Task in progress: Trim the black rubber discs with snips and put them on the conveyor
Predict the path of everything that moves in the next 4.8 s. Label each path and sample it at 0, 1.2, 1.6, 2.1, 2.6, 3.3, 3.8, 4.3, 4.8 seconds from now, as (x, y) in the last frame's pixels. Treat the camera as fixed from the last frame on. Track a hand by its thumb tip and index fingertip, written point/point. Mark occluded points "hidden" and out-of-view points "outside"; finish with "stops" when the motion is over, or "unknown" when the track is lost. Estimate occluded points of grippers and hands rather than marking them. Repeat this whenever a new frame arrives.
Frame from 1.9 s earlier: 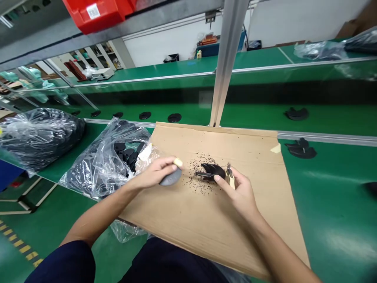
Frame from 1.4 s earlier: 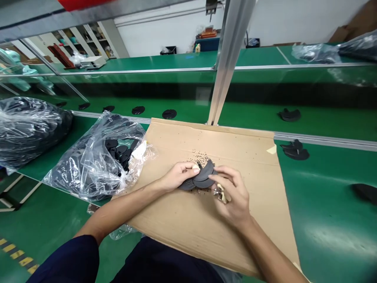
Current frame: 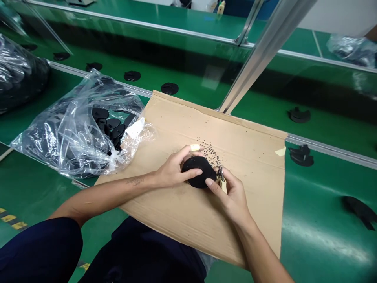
metal snips with yellow handles: (221, 179) (219, 191) (221, 197) (220, 194) (220, 194) (219, 193) (223, 190) (218, 195) (222, 188)
flat black rubber disc: (195, 167) (194, 175) (194, 178) (193, 177) (194, 178) (191, 177) (192, 175) (188, 192) (193, 175)
curved black piece with stem: (201, 177) (202, 179) (201, 182) (201, 181) (200, 182) (199, 180) (200, 179) (193, 195) (200, 179)
left hand: (202, 171)/(205, 151) (204, 182)/(207, 174) (204, 191)/(208, 174) (205, 188)/(209, 176) (204, 187)/(206, 176) (204, 186)/(206, 176) (198, 190)/(209, 175) (201, 191)/(201, 186) (201, 188)/(207, 178)
right hand: (206, 176)/(207, 175) (209, 183)/(204, 179) (209, 186)/(206, 183) (207, 185)/(206, 184) (207, 185)/(205, 184) (206, 183)/(204, 183) (209, 181)/(208, 181) (203, 189)/(205, 189) (207, 181)/(208, 181)

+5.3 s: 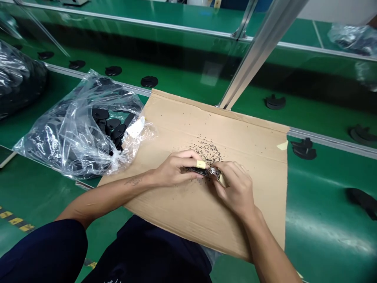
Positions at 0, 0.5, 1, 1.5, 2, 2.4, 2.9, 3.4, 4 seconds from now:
metal snips with yellow handles: (216, 174) (215, 174) (215, 173) (222, 175) (211, 187) (217, 174) (213, 176) (213, 175) (225, 172)
flat black rubber disc: (196, 170) (195, 170) (196, 170) (193, 166) (199, 174) (198, 171) (198, 175) (204, 175) (199, 167)
curved black piece with stem: (201, 172) (201, 171) (201, 171) (199, 169) (202, 175) (202, 176) (203, 179) (208, 177) (204, 170)
left hand: (204, 175)/(211, 167) (202, 175)/(210, 166) (202, 176)/(212, 166) (202, 169)/(205, 161) (194, 165)/(201, 166) (200, 170)/(206, 168) (201, 175)/(204, 172) (200, 175)/(206, 173) (201, 173)/(202, 167)
right hand: (215, 171)/(210, 166) (214, 172)/(209, 164) (218, 172)/(210, 165) (213, 173)/(210, 166) (209, 179)/(206, 177) (218, 170)/(212, 163) (220, 171)/(209, 166) (219, 172)/(209, 167) (219, 169)/(214, 162)

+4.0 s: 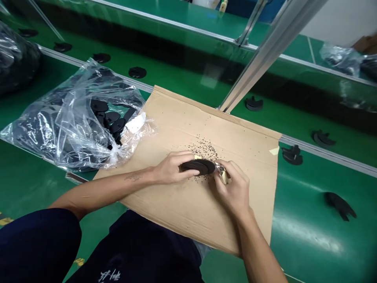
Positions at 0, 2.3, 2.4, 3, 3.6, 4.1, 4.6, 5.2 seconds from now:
metal snips with yellow handles: (221, 172) (198, 183) (200, 183) (223, 182) (229, 176) (229, 177) (221, 179) (219, 179)
flat black rubber disc: (197, 166) (179, 87) stops
curved black piece with stem: (201, 169) (178, 89) stops
curved black piece with stem: (254, 105) (242, 95) (240, 93) (204, 175) (207, 169) (208, 173) (202, 179) (198, 178)
flat black rubber disc: hidden hidden hidden hidden (117, 119) (142, 120) (200, 166) (196, 168)
left hand: (199, 172)/(200, 166) (240, 98)/(234, 93) (234, 95)/(228, 90) (193, 171)/(191, 169) (123, 130)/(123, 119) (141, 122)/(142, 114) (202, 165)/(214, 153) (200, 167)/(207, 157)
right hand: (216, 169)/(212, 162) (202, 180)/(203, 175) (205, 179)/(204, 172) (208, 174)/(207, 166) (215, 168)/(219, 178) (215, 170)/(216, 177) (208, 174)/(209, 180) (204, 174)/(207, 181)

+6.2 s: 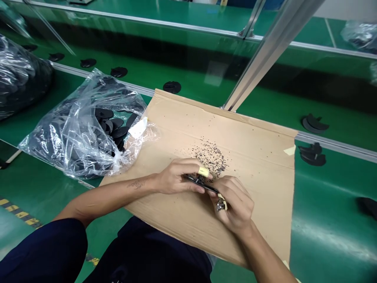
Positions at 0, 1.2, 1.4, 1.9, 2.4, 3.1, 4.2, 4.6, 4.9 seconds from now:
metal snips with yellow handles: (221, 204) (222, 202) (229, 197) (224, 205) (225, 199) (216, 183) (218, 177) (223, 187) (210, 197)
curved black piece with stem: (205, 186) (203, 184) (204, 183) (196, 196) (202, 183) (202, 180) (201, 175) (204, 173) (202, 180)
flat black rubber disc: (197, 181) (194, 179) (195, 179) (190, 193) (196, 180) (195, 177) (194, 174) (196, 170) (198, 178)
left hand: (208, 193)/(212, 179) (207, 196)/(213, 181) (208, 191)/(215, 179) (204, 192)/(206, 190) (205, 190)/(211, 179) (205, 187)/(209, 178) (204, 180)/(209, 172) (204, 175)/(204, 168) (197, 171)/(203, 173)
right hand: (212, 189)/(207, 189) (210, 189)/(205, 188) (212, 186)/(211, 182) (210, 192)/(207, 194) (212, 186)/(209, 186) (215, 177)/(210, 172) (219, 176)/(215, 170) (213, 180)/(210, 176) (209, 185)/(205, 184)

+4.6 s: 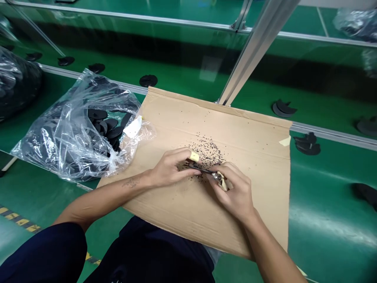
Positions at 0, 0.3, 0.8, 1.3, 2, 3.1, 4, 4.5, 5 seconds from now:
metal snips with yellow handles: (220, 180) (208, 191) (215, 176) (213, 177) (215, 176) (228, 183) (208, 180) (197, 186) (209, 181)
curved black piece with stem: (201, 168) (199, 175) (203, 178) (204, 179) (205, 178) (201, 176) (192, 90) (178, 86) (178, 86)
flat black rubber disc: (193, 165) (195, 173) (198, 173) (199, 175) (199, 175) (198, 171) (191, 87) (178, 83) (178, 83)
curved black piece with stem: (284, 109) (284, 109) (284, 109) (284, 109) (284, 109) (284, 109) (284, 109) (315, 111) outside
left hand: (201, 170)/(201, 163) (194, 167)/(200, 168) (199, 173)/(204, 171) (200, 177)/(204, 173) (199, 177)/(209, 172) (205, 172)/(201, 173) (202, 92)/(201, 92) (277, 103)/(276, 96) (270, 111)/(268, 104)
right hand: (210, 174)/(207, 170) (207, 180)/(203, 178) (217, 170)/(211, 167) (216, 170)/(209, 169) (217, 171)/(210, 168) (219, 174)/(218, 175) (211, 179)/(209, 175) (201, 186)/(201, 184) (211, 180)/(211, 182)

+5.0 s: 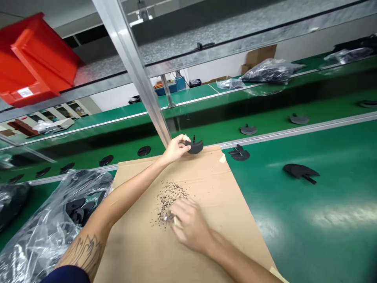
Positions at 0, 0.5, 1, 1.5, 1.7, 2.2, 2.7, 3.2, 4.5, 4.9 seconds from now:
metal snips with yellow handles: (170, 218) (179, 201) (179, 198) (178, 202) (176, 205) (171, 208) (172, 210) (174, 215) (171, 227) (171, 227)
curved black piece with stem: (194, 147) (162, 207) (164, 203) (162, 208) (160, 214) (158, 218) (158, 219) (159, 214) (155, 223) (157, 222)
flat black rubber disc: hidden hidden (88, 197) (148, 186) (154, 198) (154, 209) (154, 209) (153, 212) (146, 225) (149, 223)
left hand: (191, 146)/(189, 142) (144, 209)/(147, 204) (86, 195)/(88, 197) (138, 192)/(146, 186) (150, 199)/(150, 197) (154, 208)/(157, 196) (155, 210)/(157, 198) (155, 214)/(157, 197) (153, 224)/(155, 217) (156, 228)/(158, 214)
right hand: (172, 216)/(171, 218) (165, 203)/(170, 202) (164, 200)/(172, 201) (163, 203)/(172, 207) (161, 206)/(168, 210) (157, 208)/(167, 215) (159, 208)/(171, 217) (163, 212)/(164, 218) (166, 221)/(157, 224) (165, 220)/(158, 220)

